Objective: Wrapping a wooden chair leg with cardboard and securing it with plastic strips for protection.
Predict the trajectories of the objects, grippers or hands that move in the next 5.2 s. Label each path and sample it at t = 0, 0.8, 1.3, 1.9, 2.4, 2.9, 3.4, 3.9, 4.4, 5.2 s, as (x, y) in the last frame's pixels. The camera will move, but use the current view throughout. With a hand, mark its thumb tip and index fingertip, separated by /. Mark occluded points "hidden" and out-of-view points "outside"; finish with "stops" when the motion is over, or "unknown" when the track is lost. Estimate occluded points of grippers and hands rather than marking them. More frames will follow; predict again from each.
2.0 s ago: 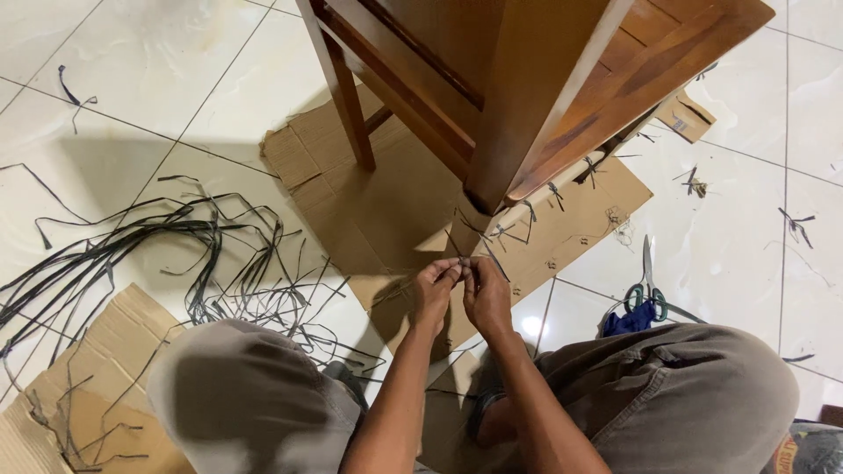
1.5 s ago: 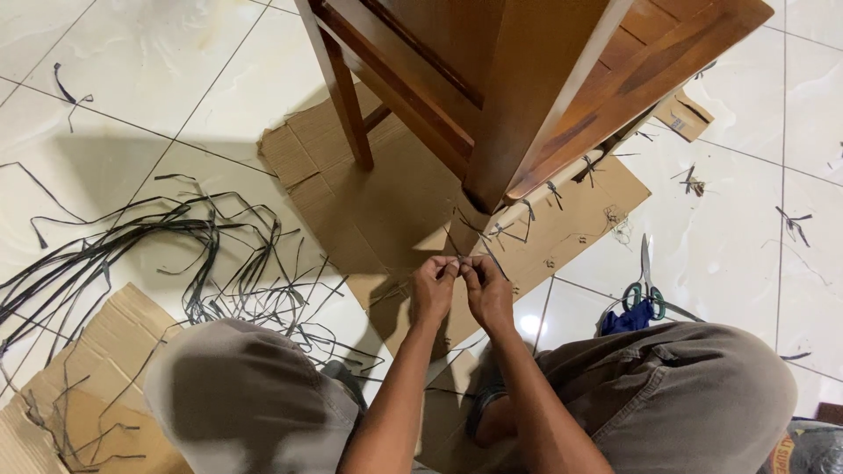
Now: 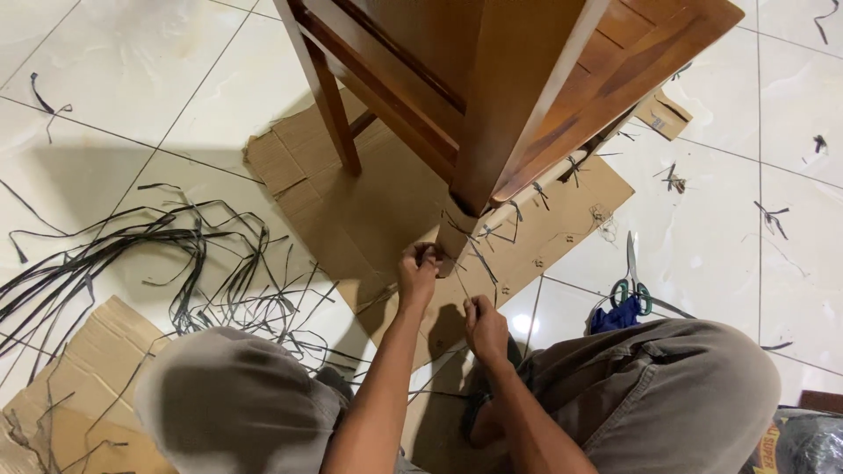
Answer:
thin black plastic strip: (456, 276) (458, 312) (443, 308) (436, 308) (433, 303) (425, 311) (437, 301) (459, 298) (465, 274) (459, 271)
left hand: (428, 248)/(436, 250) (446, 308)/(447, 309) (443, 301)/(440, 301) (418, 290)/(421, 293) (425, 289)/(422, 288) (421, 298)/(415, 296) (422, 282)/(420, 275) (460, 273)/(459, 275) (444, 272)/(444, 276) (449, 281)/(443, 246)
right hand: (467, 302)/(472, 307) (480, 319)/(481, 313) (444, 317)/(440, 323) (446, 315)/(445, 320) (443, 308)/(443, 318) (431, 320)/(438, 330) (448, 311)/(451, 325) (467, 311)/(463, 322) (502, 272)/(498, 280) (468, 263)/(468, 268)

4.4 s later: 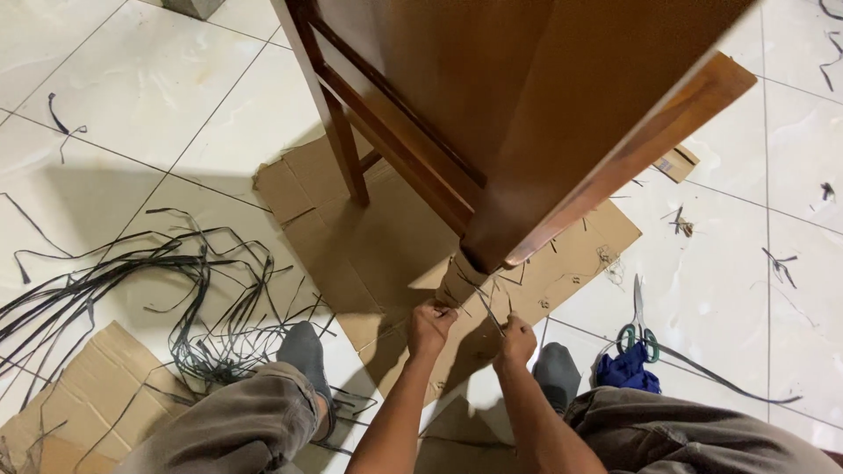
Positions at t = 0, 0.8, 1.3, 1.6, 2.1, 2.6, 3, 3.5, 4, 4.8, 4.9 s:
thin black plastic strip: (474, 313) (468, 312) (463, 311) (451, 320) (442, 326) (449, 329) (449, 331) (450, 320) stops
left hand: (453, 313)/(452, 317) (458, 322)/(452, 285) (456, 313)/(436, 285) (448, 313)/(434, 312) (440, 318)/(440, 310) (441, 323)/(443, 324) (447, 328)/(448, 329) (448, 334)/(449, 327) (445, 327)/(446, 323) (437, 308)/(434, 308) (445, 313)/(443, 312)
right hand: (511, 312)/(507, 319) (477, 304)/(477, 309) (478, 310)/(474, 312) (462, 326)/(453, 326) (448, 332)/(441, 337) (451, 337)/(445, 336) (444, 345)/(438, 347) (448, 318)/(451, 324) (453, 332)/(454, 319) (453, 326)/(455, 329) (454, 325)/(454, 327)

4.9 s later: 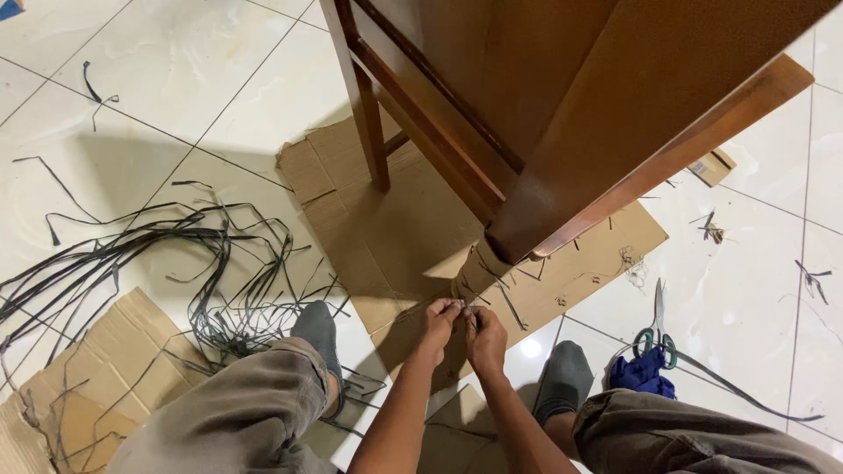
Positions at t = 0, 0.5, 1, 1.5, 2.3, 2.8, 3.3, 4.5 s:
left hand: (459, 302)/(457, 302) (458, 315)/(461, 306) (462, 318)/(462, 309) (459, 319)/(462, 306) (459, 305)/(458, 310) (447, 300)/(438, 307) (439, 298)/(426, 305) (438, 295)/(423, 297)

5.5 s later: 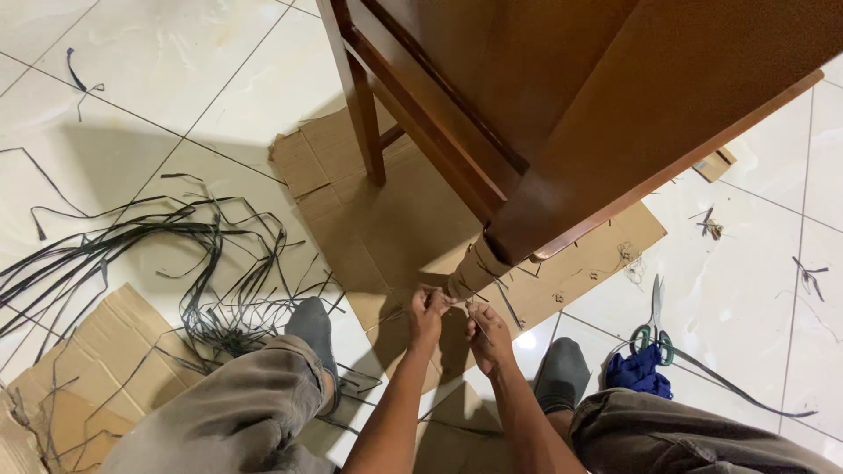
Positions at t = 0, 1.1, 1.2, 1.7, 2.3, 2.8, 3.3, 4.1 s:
left hand: (435, 291)/(432, 287) (442, 296)/(433, 289) (442, 290)/(443, 291) (450, 306)/(452, 309) stops

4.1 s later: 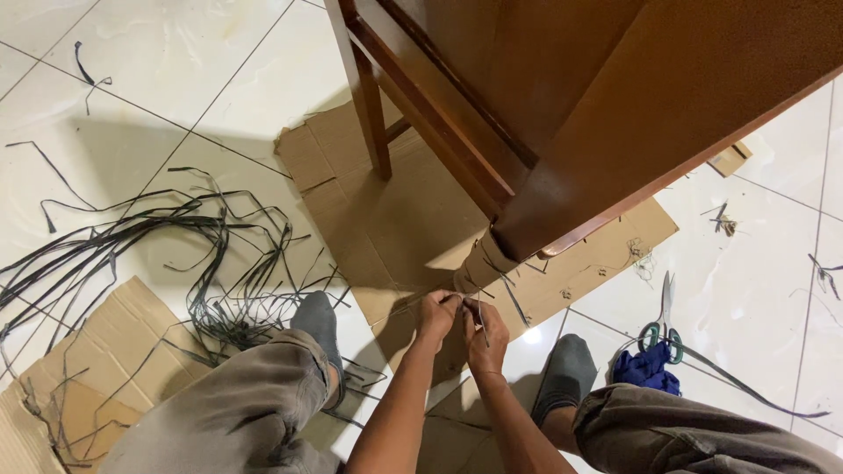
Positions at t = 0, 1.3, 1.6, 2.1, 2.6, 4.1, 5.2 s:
left hand: (460, 299)/(460, 299) (462, 298)/(462, 297) (462, 296)/(464, 297) (461, 291)/(452, 295) (460, 301)/(462, 296) (469, 307)/(470, 304) (431, 247)/(431, 248)
right hand: (464, 310)/(465, 302) (470, 302)/(468, 303) (468, 304)/(465, 300) (471, 296)/(465, 302) (470, 298)/(466, 302) (472, 316)/(472, 325) (502, 287)/(500, 295)

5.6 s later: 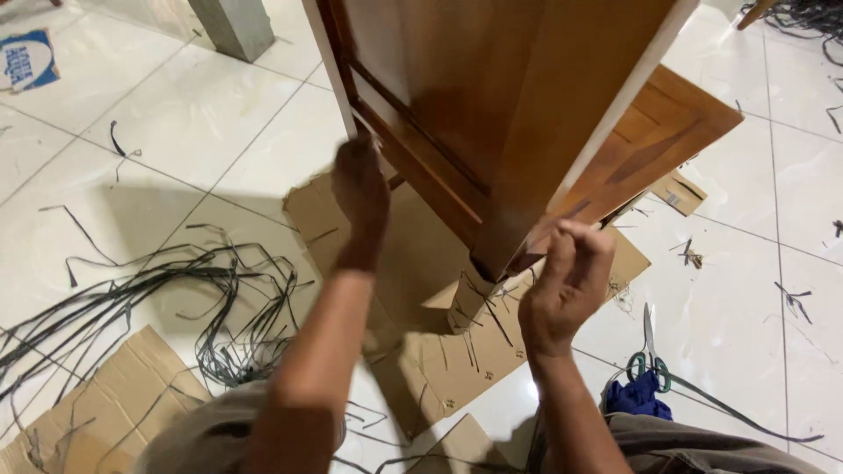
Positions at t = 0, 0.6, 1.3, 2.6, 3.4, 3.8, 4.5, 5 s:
brown wooden chair: (514, 138) (529, 71) (512, 53) (537, 92) (547, 103) (564, 128) (547, 141) (534, 133)
large flat cardboard sheet: (441, 274) (441, 274) (456, 247) (483, 255) (471, 268) stops
left hand: (371, 140)/(370, 147) (343, 51)/(345, 53) (378, 43)/(355, 48) (479, 185)/(450, 183) (550, 201)/(559, 176) (601, 238)/(610, 137) (410, 133)/(364, 82) (409, 118)/(353, 98)
right hand: (560, 230)/(561, 221) (568, 219)/(534, 220) (686, 134)/(635, 117) (781, 88)/(732, 107) (681, 101)/(700, 102) (668, 151)/(684, 151) (560, 252)/(570, 245) (543, 230)/(549, 226)

